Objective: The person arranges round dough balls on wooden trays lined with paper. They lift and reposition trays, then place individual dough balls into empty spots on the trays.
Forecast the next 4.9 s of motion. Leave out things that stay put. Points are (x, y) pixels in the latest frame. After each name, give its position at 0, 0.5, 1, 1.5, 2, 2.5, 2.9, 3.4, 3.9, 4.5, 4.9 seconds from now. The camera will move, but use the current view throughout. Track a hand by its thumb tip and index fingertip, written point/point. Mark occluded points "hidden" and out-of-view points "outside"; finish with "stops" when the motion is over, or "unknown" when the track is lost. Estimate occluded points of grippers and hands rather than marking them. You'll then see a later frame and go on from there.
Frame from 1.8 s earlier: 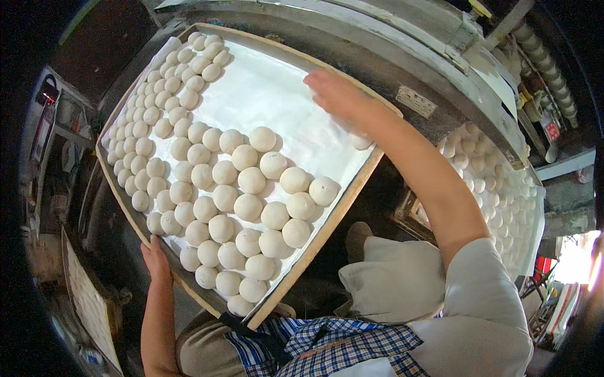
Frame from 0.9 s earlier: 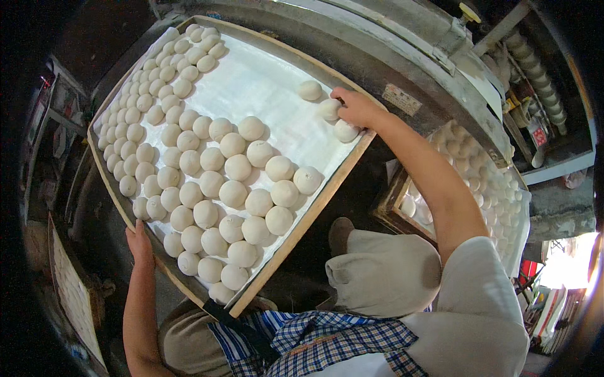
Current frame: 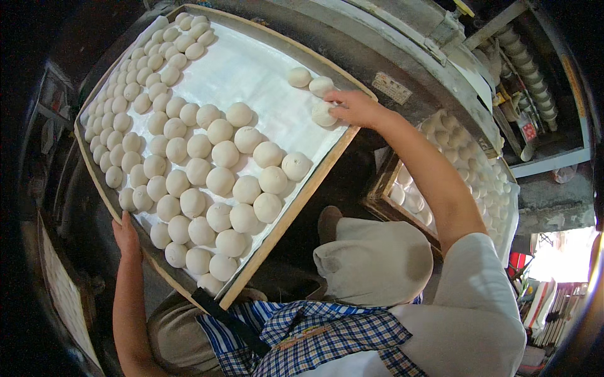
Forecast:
round white dough ball: (325, 114) (331, 125) (333, 110) stops
round white dough ball: (296, 166) (296, 166) (310, 138) stops
round white dough ball: (268, 155) (268, 155) (268, 155) (267, 154) (310, 89) (296, 111) stops
round white dough ball: (247, 139) (247, 139) (247, 139) (247, 139) (247, 139) (247, 139) (259, 129) (273, 141) stops
round white dough ball: (239, 115) (239, 115) (239, 115) (239, 115) (239, 115) (239, 115) (239, 115) (239, 115) (247, 97) (278, 94) (283, 91)
round white dough ball: hidden hidden hidden hidden hidden (220, 132) (220, 132) (220, 132) (220, 132) (220, 132) (211, 101)
right hand: (334, 114)/(324, 97) (322, 116)/(311, 104) (316, 136)/(305, 122) (276, 147)/(274, 130) (302, 91)/(295, 80) (298, 116)/(289, 106) (269, 141)/(252, 122) (285, 150)/(267, 134) (252, 76)/(239, 82) (274, 100)/(268, 87) (205, 99)/(214, 91)

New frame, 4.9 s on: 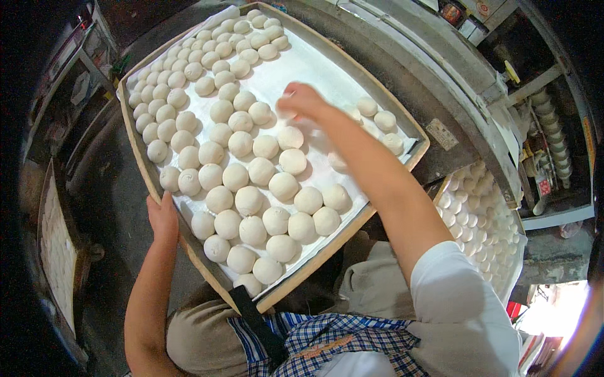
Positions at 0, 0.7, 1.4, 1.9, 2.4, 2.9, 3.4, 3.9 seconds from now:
paper-lined wooden tray of dough balls: (267, 143) (266, 155) (269, 145) (271, 145) (262, 146) (267, 144) (266, 145) (260, 149)
round white dough ball: (286, 107) (319, 94) (346, 85) stops
round white dough ball: (291, 138) (291, 138) (321, 113) (329, 97) stops
round white dough ball: hidden (262, 113) (262, 113) (262, 113) (271, 98) (330, 108) (326, 129) (326, 129)
round white dough ball: hidden hidden (294, 162) (294, 162) (294, 162) (294, 162) (290, 160) (306, 108)
right hand: (277, 103)/(282, 97) (343, 88)/(340, 76) (330, 95)/(314, 95) (330, 100)/(324, 94) (276, 109)/(267, 91) (335, 112)/(324, 98) (301, 168)/(289, 149) (312, 108)/(308, 102)

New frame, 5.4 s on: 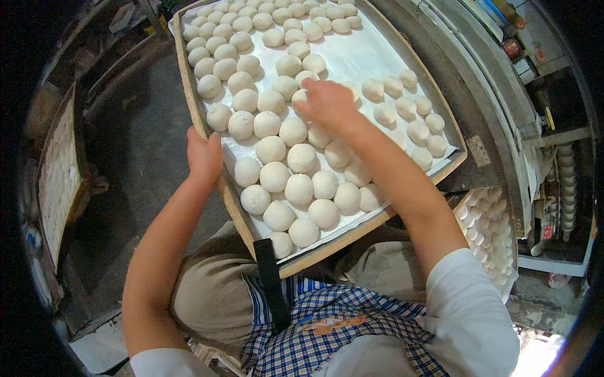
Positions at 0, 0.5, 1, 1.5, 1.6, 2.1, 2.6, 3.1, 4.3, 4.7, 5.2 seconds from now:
round white dough ball: (302, 101) (361, 100) (375, 96) (362, 120) (359, 118) hidden hidden hidden hidden hidden hidden
round white dough ball: hidden (322, 133) (322, 133) (322, 133) (322, 133) (322, 133) (326, 127) (328, 109) (322, 112) stops
round white dough ball: hidden (340, 154) (340, 154) (340, 154) (340, 154) (340, 154) (340, 154) (340, 154) (342, 143) (331, 138) (337, 143)
right hand: (303, 106)/(310, 91) (384, 90)/(359, 84) (378, 107)/(380, 82) (370, 123)/(374, 105) (357, 129)/(367, 107) (359, 121)/(356, 107) (331, 135)/(322, 114) (329, 115)/(325, 101) (341, 144)/(340, 125) (333, 142)/(333, 124) (367, 165)/(365, 148)

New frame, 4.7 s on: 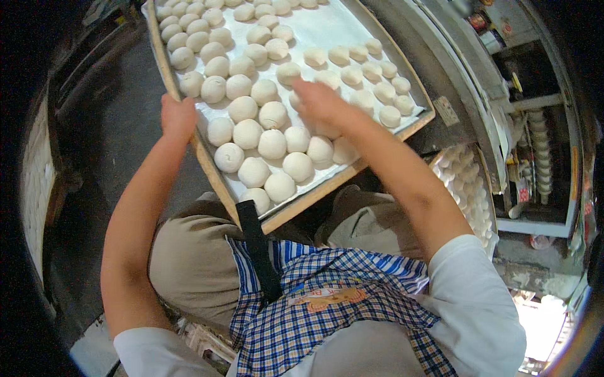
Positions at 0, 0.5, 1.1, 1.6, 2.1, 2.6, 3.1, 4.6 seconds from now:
round white dough ball: hidden (331, 122) (330, 108) (368, 107) (371, 100) (363, 97) (366, 103) (330, 104)
right hand: (300, 103)/(299, 87) (335, 119)/(332, 104) (338, 115)/(327, 94) (392, 109)/(364, 88) (390, 95)/(361, 85) (388, 94)/(358, 87) (383, 101)/(359, 93) (410, 103)/(395, 99)

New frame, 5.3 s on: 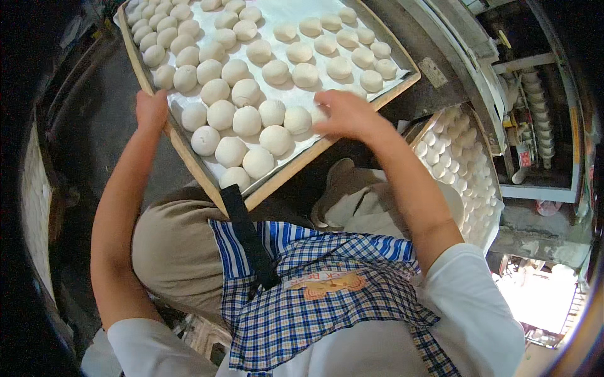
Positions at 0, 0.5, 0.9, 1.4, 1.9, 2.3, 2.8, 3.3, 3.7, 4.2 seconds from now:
paper-lined wooden tray of dough balls: (262, 55) (263, 56) (262, 54) (261, 56) (258, 53) (256, 54) (255, 55) (254, 53) (247, 56) (248, 47)
round white dough ball: (319, 117) (356, 98) (335, 94) (334, 99) (333, 105) stops
round white dough ball: (297, 120) (297, 120) (297, 120) (298, 124) (305, 126) (310, 127) stops
round white dough ball: (272, 113) (272, 113) (272, 113) (272, 113) (269, 112) (297, 75) (291, 91) (284, 107) stops
round white dough ball: hidden hidden hidden (248, 122) (248, 122) (248, 122) (241, 94) outside outside (332, 3)
left hand: (162, 92)/(150, 94) (163, 92)/(151, 95) (163, 92)/(150, 95) (166, 91)/(153, 93) (165, 91)/(150, 93) (165, 92)/(150, 94) (166, 94)/(153, 95) (160, 93)/(143, 87) (155, 99)/(141, 94) (156, 89)/(140, 83)
right hand: (325, 113)/(323, 95) (375, 94)/(350, 77) (331, 104)/(330, 86) (301, 116)/(298, 107) (280, 117)/(271, 98) (297, 87)/(295, 66) (245, 97)/(248, 79) (341, 2)/outside (329, 8)/(329, 1) (251, 19)/(249, 7)

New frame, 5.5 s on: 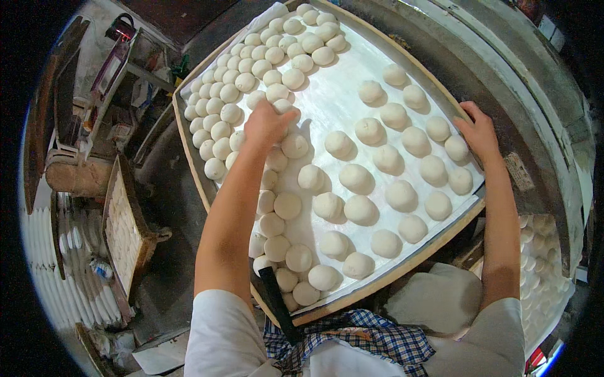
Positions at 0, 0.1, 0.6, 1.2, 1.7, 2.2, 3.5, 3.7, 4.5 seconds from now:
round white dough ball: (282, 107) (283, 104) (324, 88) (319, 90) (341, 105) stops
round white dough ball: hidden hidden hidden hidden (276, 132) (276, 132) (314, 116) (322, 121) (316, 121)
round white dough ball: hidden hidden hidden hidden hidden hidden (292, 80) (292, 80) (324, 62)
left hand: (289, 115)/(270, 109) (296, 112)/(279, 101) (320, 93)/(326, 74) (296, 79)/(338, 86) (343, 111)/(345, 93) (295, 88)/(288, 87) (318, 126)/(316, 105) (317, 131)/(324, 110) (330, 73)/(330, 53)

